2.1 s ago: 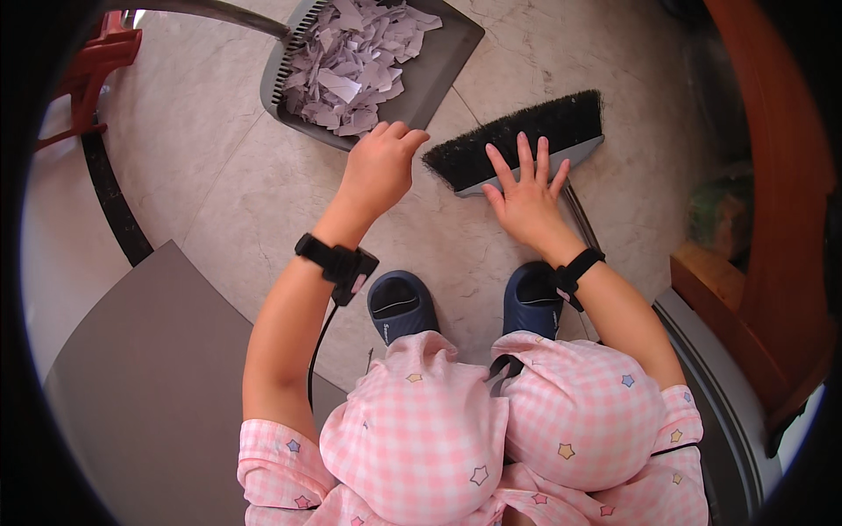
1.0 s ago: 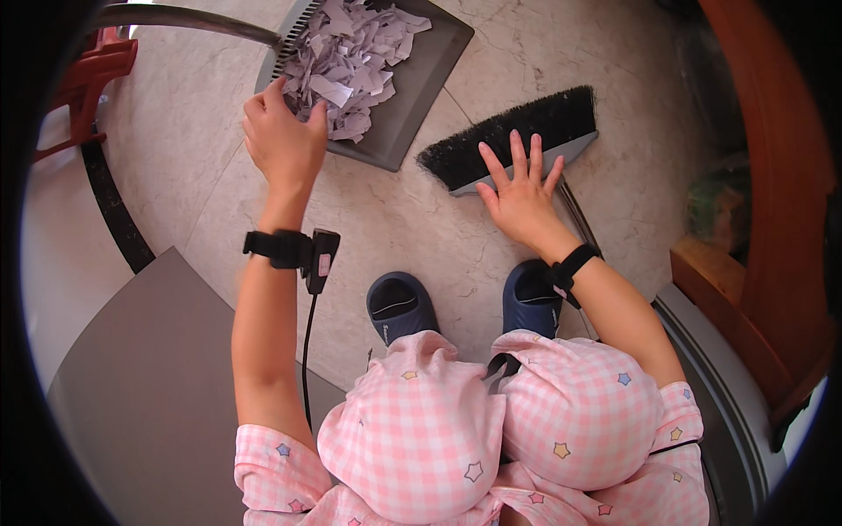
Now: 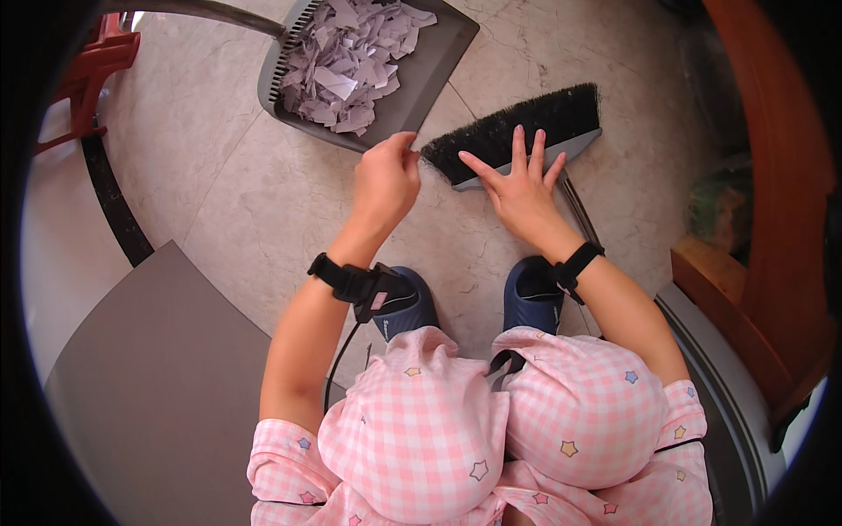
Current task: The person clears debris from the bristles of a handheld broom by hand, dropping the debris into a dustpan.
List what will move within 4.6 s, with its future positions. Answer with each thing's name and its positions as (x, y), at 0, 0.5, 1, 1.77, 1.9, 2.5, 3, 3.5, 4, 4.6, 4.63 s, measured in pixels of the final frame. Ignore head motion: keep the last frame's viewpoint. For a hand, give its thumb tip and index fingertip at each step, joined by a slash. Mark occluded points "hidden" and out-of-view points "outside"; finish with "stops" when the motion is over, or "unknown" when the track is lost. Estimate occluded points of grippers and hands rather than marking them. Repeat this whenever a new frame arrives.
broom with black bristles and grey head: (517, 137) (517, 139) (514, 130) (523, 132) (526, 131) (524, 133) (542, 133) stops
left hand: (415, 150)/(413, 138) (412, 169)/(409, 167) (426, 155)/(414, 161) (445, 148)/(431, 142) (445, 150)/(432, 143) (443, 154)/(431, 151) (457, 148)/(451, 146) (443, 147)/(441, 143) (462, 148)/(459, 143) (371, 94)/(362, 98) (369, 94)/(361, 96)
right hand: (487, 182)/(467, 153) (480, 184)/(467, 151) (468, 191)/(451, 164) (476, 189)/(455, 161) (475, 192)/(458, 158) (476, 194)/(460, 160) (495, 190)/(479, 158) (492, 195)/(477, 161) unknown

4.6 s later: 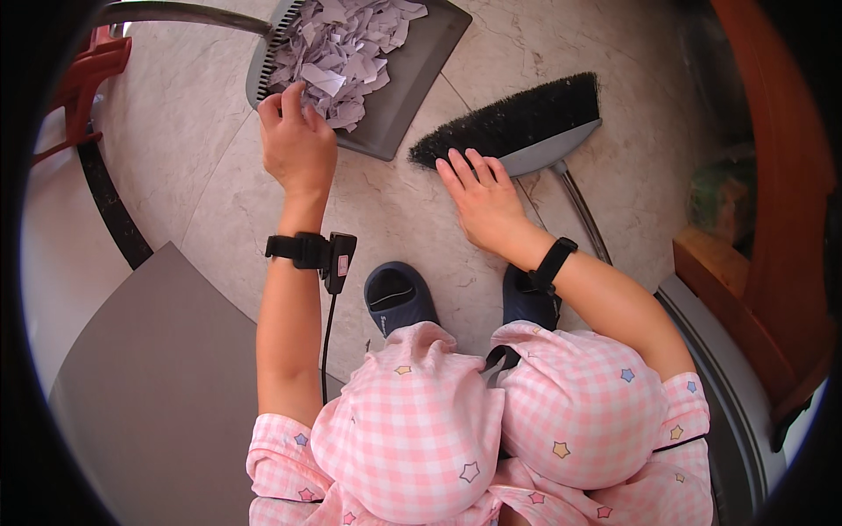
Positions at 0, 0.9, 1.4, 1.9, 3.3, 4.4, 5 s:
broom with black bristles and grey head: (514, 129) (519, 128) (517, 121) (514, 135) (497, 113) (555, 105) (549, 110)
left hand: (319, 101)/(310, 103) (418, 154)/(415, 149) (405, 141)/(403, 140) (427, 163)/(426, 160) (363, 103)/(363, 91) (467, 85)/(467, 83) (426, 77)/(427, 51)
right hand: (464, 199)/(445, 162) (467, 197)/(449, 159) (467, 193)/(450, 154) (459, 204)/(445, 162) (460, 163)/(456, 129) (507, 153)/(500, 126) (513, 163)/(498, 129)

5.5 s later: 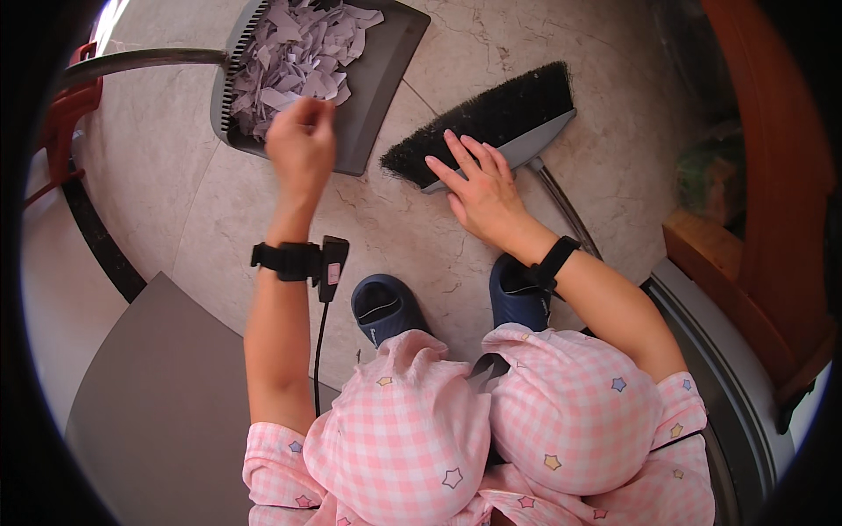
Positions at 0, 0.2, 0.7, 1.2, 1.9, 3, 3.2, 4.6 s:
broom with black bristles and grey head: (491, 129) (490, 132) (492, 125) (510, 114) (516, 94) (512, 85) (511, 84) (511, 101)
left hand: (327, 105)/(325, 110) (256, 102)/(238, 107) (427, 134)/(421, 128) (451, 121)/(448, 113) (459, 100)/(454, 91) (353, 26)/(341, 41) (344, 33)/(333, 48) (471, 110)/(468, 96)
right hand: (456, 193)/(433, 160) (455, 200)/(432, 165) (454, 189)/(432, 158) (471, 175)/(462, 135) (477, 154)/(483, 102) unknown

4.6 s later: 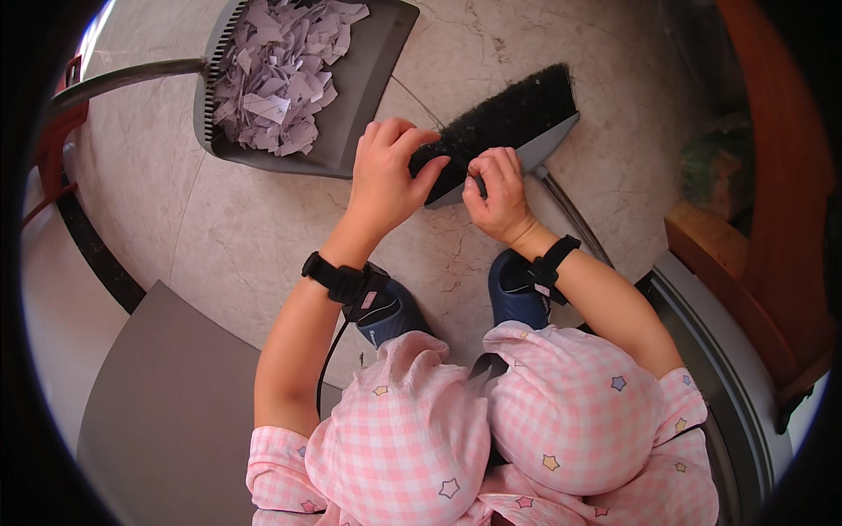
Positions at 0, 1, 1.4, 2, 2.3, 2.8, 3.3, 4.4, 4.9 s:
broom with black bristles and grey head: (487, 137) (538, 134) (566, 143) (570, 174) (579, 178) (581, 170) (574, 155) (592, 168) (589, 176)
left hand: (436, 156)/(431, 140) (513, 129)/(507, 109) (525, 140)/(524, 127) (555, 174)/(562, 163) (570, 186)/(573, 179) (568, 173)/(565, 169) (464, 74)/(456, 81) (512, 95)/(503, 97) (538, 143)/(542, 117)
right hand: (471, 182)/(473, 173) (536, 144)/(537, 131) (558, 145)/(563, 145) (565, 173)/(566, 171) (572, 179)/(572, 176) (572, 175)/(572, 173) (565, 155)/(565, 157) (579, 169)/(584, 170) (576, 177)/(580, 179)

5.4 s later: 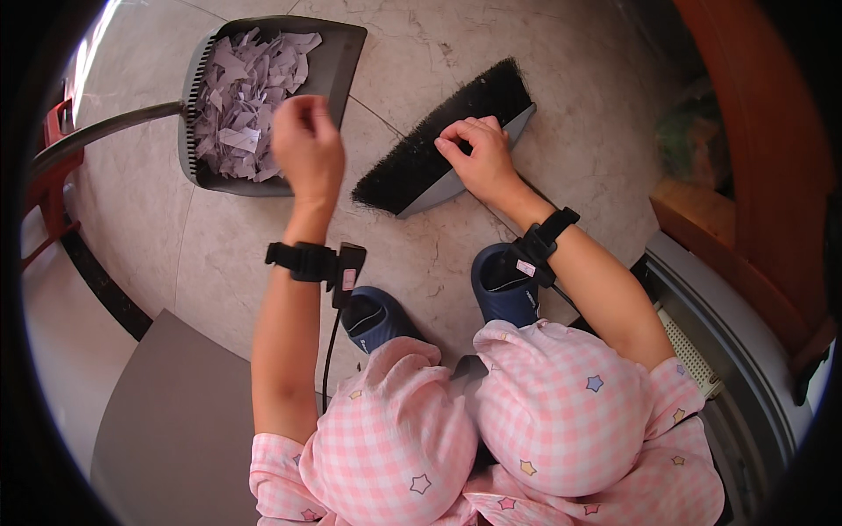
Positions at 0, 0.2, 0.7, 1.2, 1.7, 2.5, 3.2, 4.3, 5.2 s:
broom with black bristles and grey head: (453, 139) (459, 140) (455, 150) (450, 154) (451, 150) (433, 151) (525, 103) (560, 72) (315, 237)
left hand: (322, 100)/(317, 110) (257, 120)/(247, 125) (428, 152)/(422, 142) (416, 159)/(411, 148) (425, 156)/(419, 146) (266, 141)/(256, 151) (526, 55)/(523, 46) outside (225, 288)/(212, 274)
right hand: (437, 146)/(442, 145) (438, 151)/(446, 146) (438, 155)/(441, 147) (435, 154)/(438, 147) (437, 152)/(437, 147) (419, 158)/(422, 148) (550, 90)/(548, 64) (580, 71)/(583, 59) (385, 285)/(368, 263)

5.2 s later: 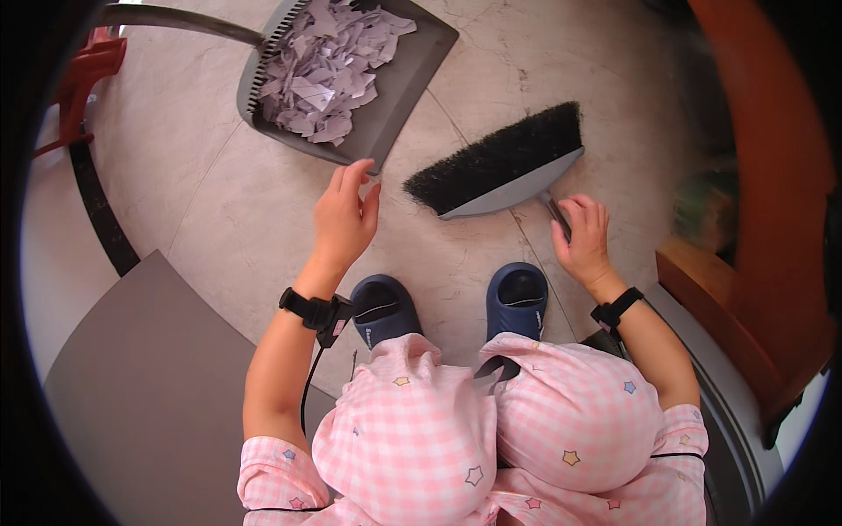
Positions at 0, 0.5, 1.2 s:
broom with black bristles and grey head: (501, 166) (563, 161) (454, 250)
left hand: (377, 187)/(373, 163) (555, 248)/(601, 234) (454, 312)/(485, 295)
right hand: (561, 223)/(565, 197) (630, 275)/(637, 255) (609, 397)/(613, 366)

